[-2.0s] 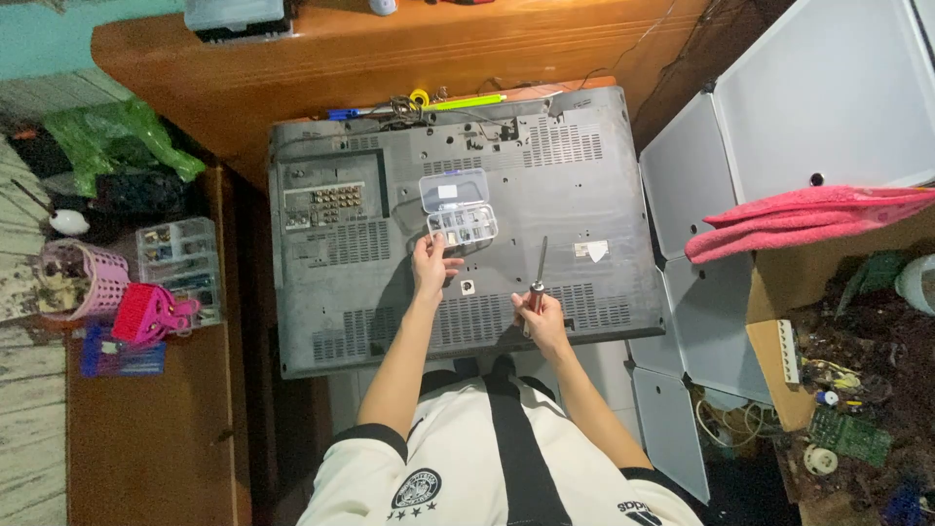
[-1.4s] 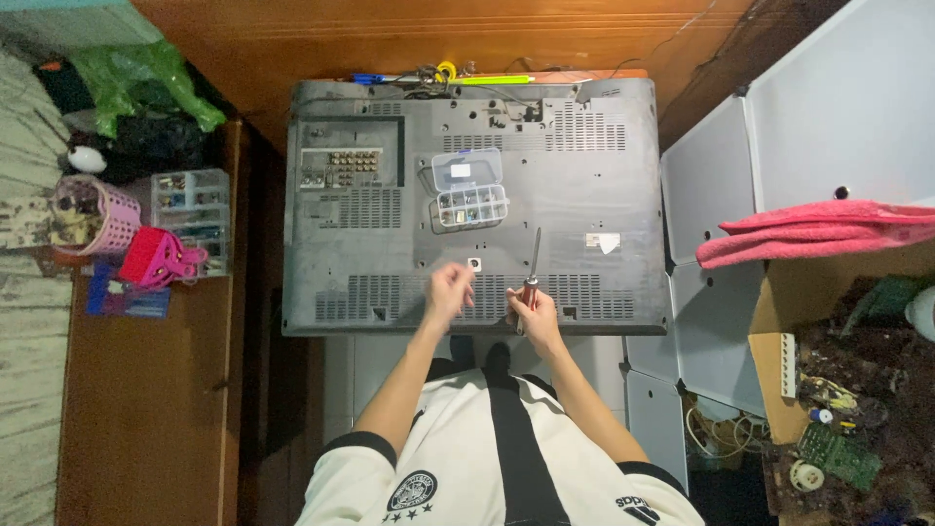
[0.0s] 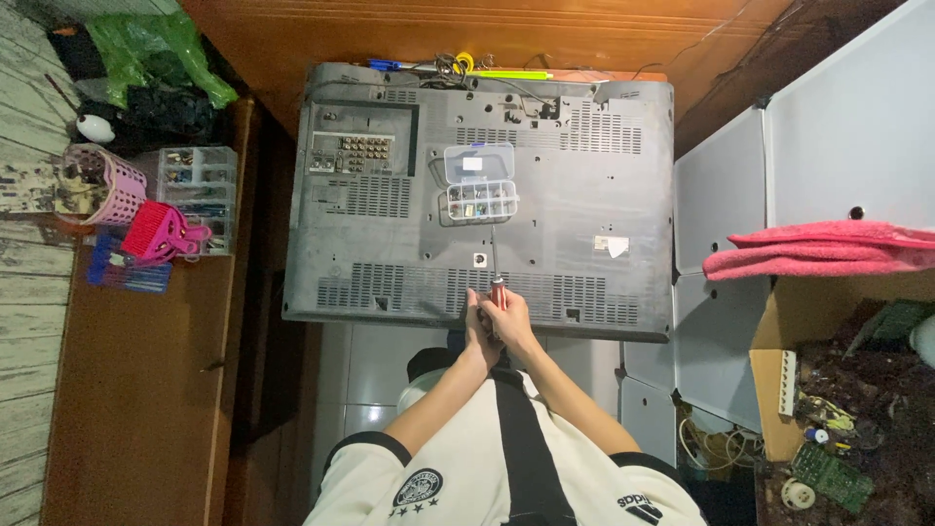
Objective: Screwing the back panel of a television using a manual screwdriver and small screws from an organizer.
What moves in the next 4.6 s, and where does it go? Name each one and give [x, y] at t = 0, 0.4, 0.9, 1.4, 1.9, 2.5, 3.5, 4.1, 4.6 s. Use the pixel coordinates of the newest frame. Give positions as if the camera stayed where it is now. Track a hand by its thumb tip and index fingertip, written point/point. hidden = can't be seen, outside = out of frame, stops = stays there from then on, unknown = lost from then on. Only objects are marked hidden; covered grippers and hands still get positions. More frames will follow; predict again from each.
red and white screwdriver: [497, 283] [502, 280] [503, 281] [507, 283] [516, 301] [517, 323] [468, 312] [507, 281] [496, 278]
small screw: hidden hidden hidden hidden hidden hidden [438, 264] [473, 244] [461, 266]
left hand: [479, 278]/[505, 307] [411, 294]/[443, 322] [403, 303]/[437, 331] [412, 302]/[444, 330] [491, 290]/[517, 317] [496, 317]/[508, 341] [466, 301]/[470, 304] [491, 299]/[492, 285] [478, 319]/[478, 281]
right hand: [480, 299]/[486, 307] [479, 295]/[485, 304] [485, 297]/[489, 304] [486, 298]/[492, 308] [495, 312]/[499, 321] [508, 326]/[505, 343] [463, 345]/[469, 330] [511, 302]/[529, 292] [498, 279]/[516, 271]

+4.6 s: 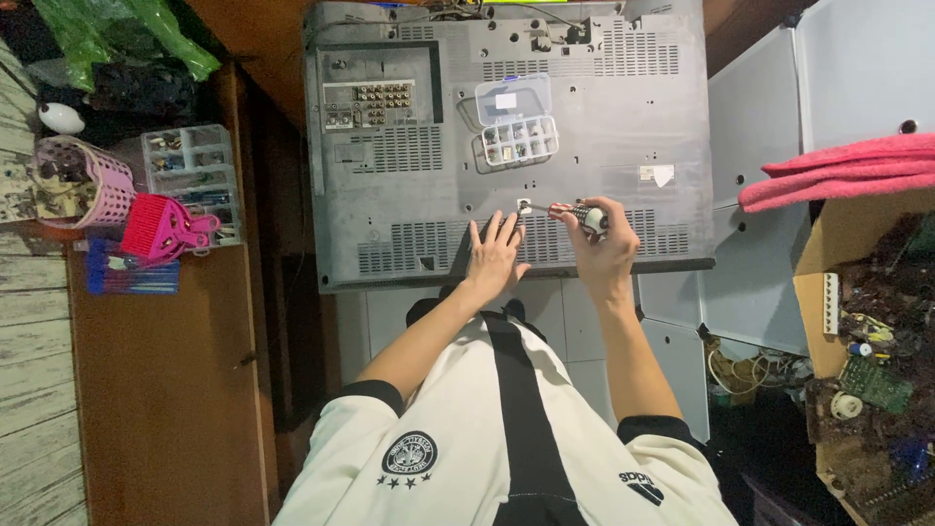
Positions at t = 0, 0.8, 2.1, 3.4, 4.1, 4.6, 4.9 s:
red and white screwdriver: [565, 213] [556, 205] [547, 196] [542, 196] [539, 204] stops
left hand: [526, 268]/[522, 228] [527, 260]/[519, 229] [547, 207]/[559, 183] [543, 204]/[555, 187] [555, 198]/[539, 202] [548, 209]/[551, 206] [541, 210]/[543, 211]
right hand: [567, 215]/[588, 203] [540, 203]/[571, 195] [532, 192]/[562, 194] [536, 201]/[553, 187] [542, 214]/[545, 199] [539, 208]/[556, 198] [541, 212]/[549, 203]

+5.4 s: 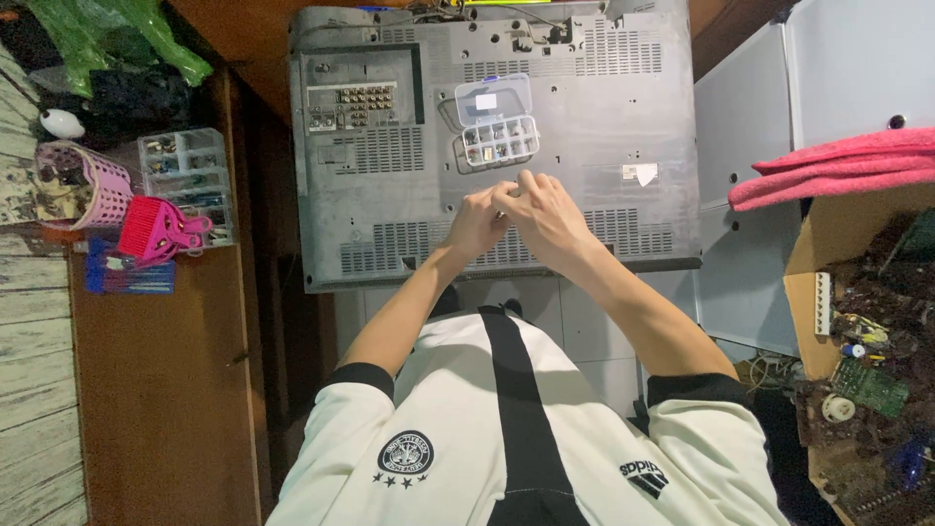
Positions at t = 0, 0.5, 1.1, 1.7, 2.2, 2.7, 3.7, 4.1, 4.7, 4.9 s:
left hand: [515, 202]/[512, 204] [516, 204]/[520, 205] [520, 202]/[526, 195] [528, 195]/[519, 190] [525, 204]/[523, 189] [522, 202]/[525, 180] [516, 203]/[516, 178] [515, 202]/[521, 188] [516, 195]/[511, 189] [520, 199]/[527, 186]
right hand: [521, 214]/[508, 204] [519, 207]/[527, 189] [534, 209]/[524, 197] [535, 207]/[509, 188] [513, 202]/[518, 184] [508, 201]/[523, 182] [514, 214]/[515, 187] [511, 209]/[517, 191] [511, 205]/[506, 181] [514, 200]/[507, 184]

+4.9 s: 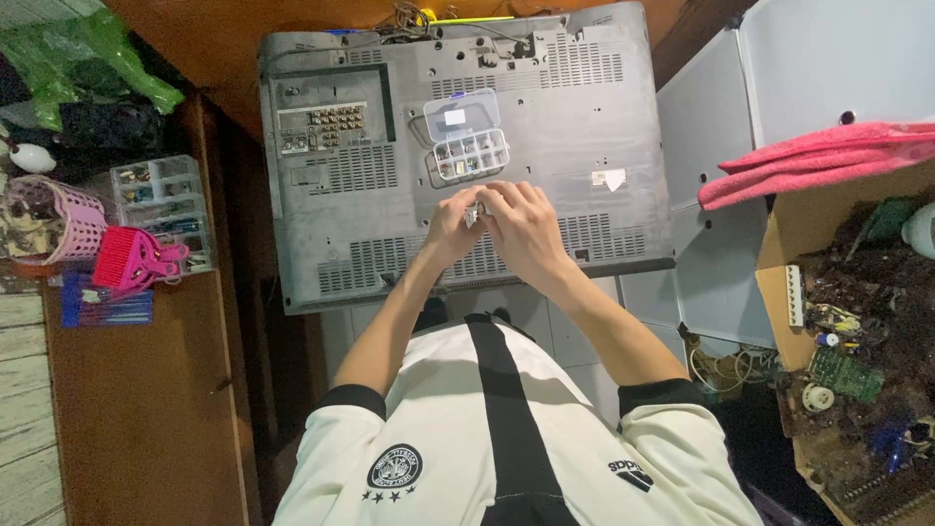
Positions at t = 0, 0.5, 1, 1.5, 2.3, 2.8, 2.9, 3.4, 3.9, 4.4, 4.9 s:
red and white screwdriver: [479, 210] [487, 205] [487, 204] [495, 196] [499, 192] [504, 179] [502, 176] [499, 166] [488, 172] [478, 174] [485, 177]
small white pointed piece: [615, 178] [615, 178] [615, 178] [615, 178] [615, 178] [615, 178] [615, 178] [608, 177] [575, 188] [577, 188] [525, 148]
left hand: [494, 210]/[499, 197] [494, 212]/[499, 187] [497, 210]/[498, 186] [496, 211]/[495, 182] [510, 205]/[509, 167] [520, 189]/[512, 161] [517, 185]/[508, 156] [512, 171]/[501, 146] [503, 178]/[490, 150] [491, 180]/[478, 153] [499, 183]/[488, 155]
right hand: [485, 212]/[477, 197] [487, 211]/[478, 194] [491, 213]/[478, 194] [489, 205]/[491, 185] [497, 204]/[504, 180] [545, 197]/[551, 191] [569, 189]/[578, 177] [578, 198]/[599, 178] [570, 196]/[583, 181] [571, 195]/[591, 181] [518, 149]/[526, 144]

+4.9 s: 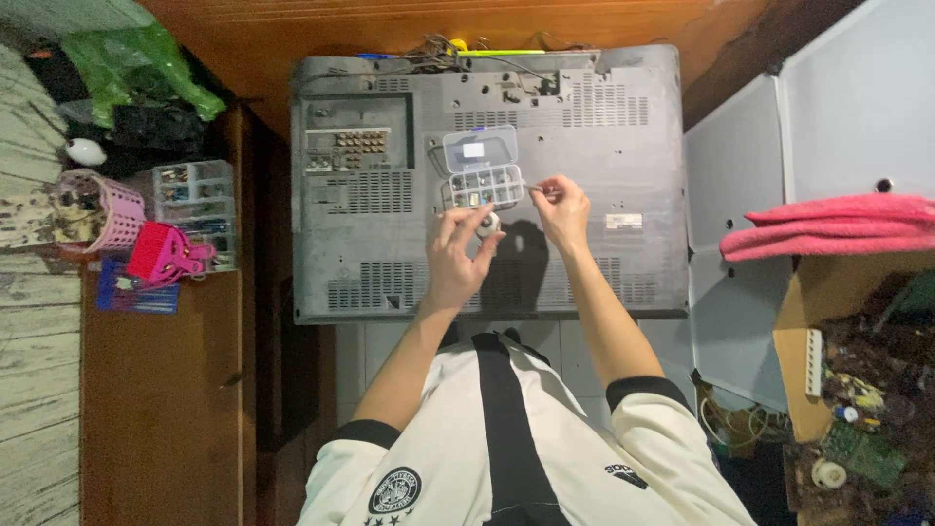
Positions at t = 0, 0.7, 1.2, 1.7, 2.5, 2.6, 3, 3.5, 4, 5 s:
red and white screwdriver: [488, 225] [493, 238] [490, 231] [495, 238] [481, 247] [481, 249] [476, 249] [487, 252] [484, 258] [483, 241]
small white pointed piece: [538, 190] [494, 150] stops
left hand: [501, 231]/[492, 204] [507, 249]/[501, 221] [496, 242]/[495, 203] [492, 251]/[495, 221] [491, 258]/[489, 238] [489, 258]/[491, 234] [491, 257]/[483, 238] [489, 262]/[490, 240] [484, 264]/[487, 243] [486, 256]/[490, 231]
right hand: [531, 190]/[539, 185] [510, 159]/[512, 143] [495, 221]/[495, 212] [482, 244]/[493, 223] [475, 251]/[481, 238] [472, 253]/[478, 241] [472, 254]/[472, 248] [480, 253]/[485, 243] [470, 258]/[477, 245] [479, 253]/[477, 236]

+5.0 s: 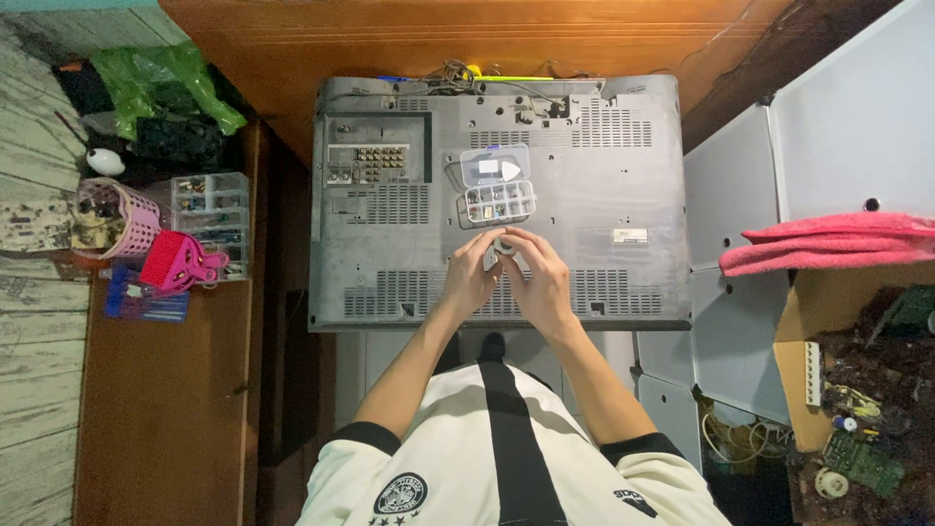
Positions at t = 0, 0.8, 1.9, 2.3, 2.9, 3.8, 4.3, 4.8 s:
red and white screwdriver: [504, 245] [510, 256] [509, 258] [508, 256] [516, 257] [521, 260] [511, 254] [516, 252]
right hand: [500, 256]/[500, 239] [500, 265]/[511, 236] [506, 266]/[512, 252] [505, 265]/[509, 251] [507, 265]/[519, 254] [512, 265]/[515, 253] [508, 266]/[512, 242] [509, 263]/[517, 241]

